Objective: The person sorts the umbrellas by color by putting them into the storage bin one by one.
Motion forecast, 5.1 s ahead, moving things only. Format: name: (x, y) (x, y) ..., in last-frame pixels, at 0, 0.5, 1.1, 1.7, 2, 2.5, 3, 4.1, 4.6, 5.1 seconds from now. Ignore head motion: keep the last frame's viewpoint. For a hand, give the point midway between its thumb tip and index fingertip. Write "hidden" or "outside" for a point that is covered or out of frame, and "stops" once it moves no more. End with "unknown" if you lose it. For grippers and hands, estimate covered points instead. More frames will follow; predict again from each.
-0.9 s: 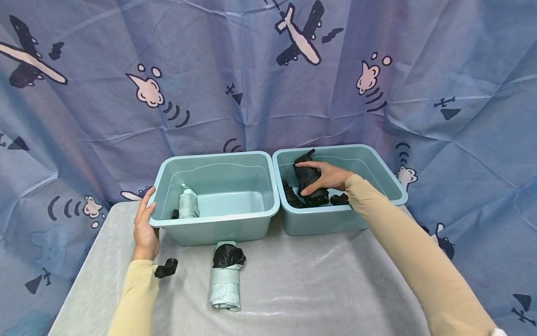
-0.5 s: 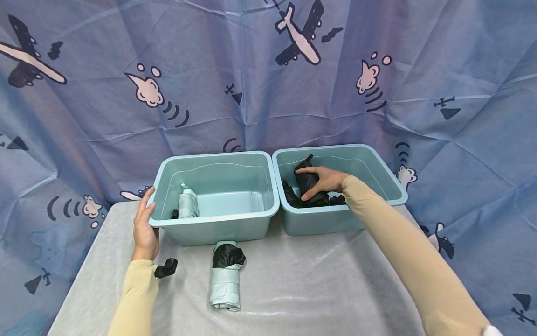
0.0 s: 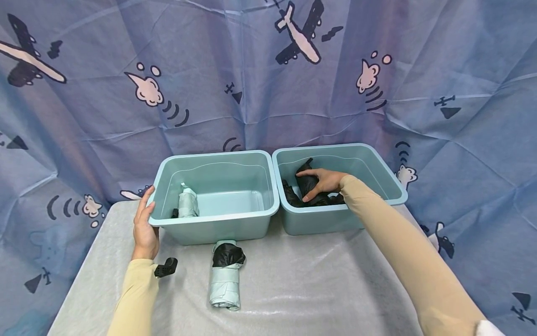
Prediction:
right hand: (309, 187) (309, 188) (310, 189) (309, 187) (309, 187) (310, 182) (312, 177) (307, 222) (273, 252) (241, 264)

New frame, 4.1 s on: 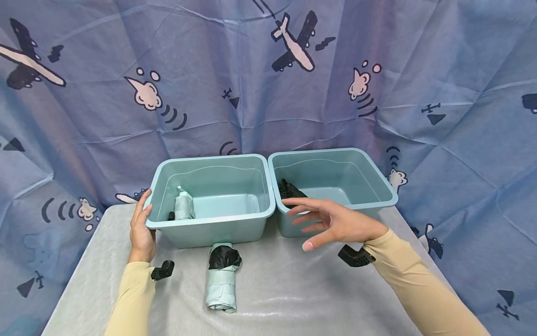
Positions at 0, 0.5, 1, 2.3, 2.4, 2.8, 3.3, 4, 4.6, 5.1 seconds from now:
mint folded umbrella with black top: (222, 278) (222, 278) (222, 278) (218, 277) (220, 275) (224, 271) (224, 226) (220, 167) (216, 162) (215, 174)
right hand: (302, 222) (269, 252) (238, 265) (219, 267) (220, 266) (226, 261) (225, 217) (223, 157) (218, 155) (215, 170)

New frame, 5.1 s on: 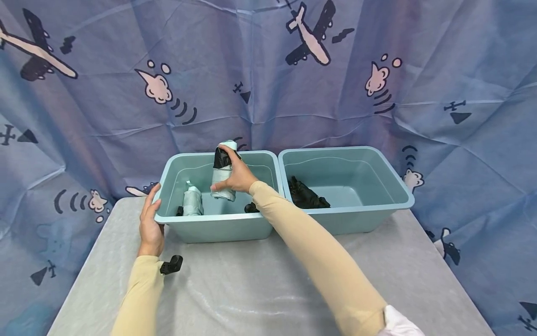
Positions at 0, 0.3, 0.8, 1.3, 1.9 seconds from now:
mint folded umbrella with black top: (224, 171) (218, 178) (214, 191) (213, 196) (206, 200)
right hand: (224, 166) (218, 176) (214, 186) (214, 191) (214, 198)

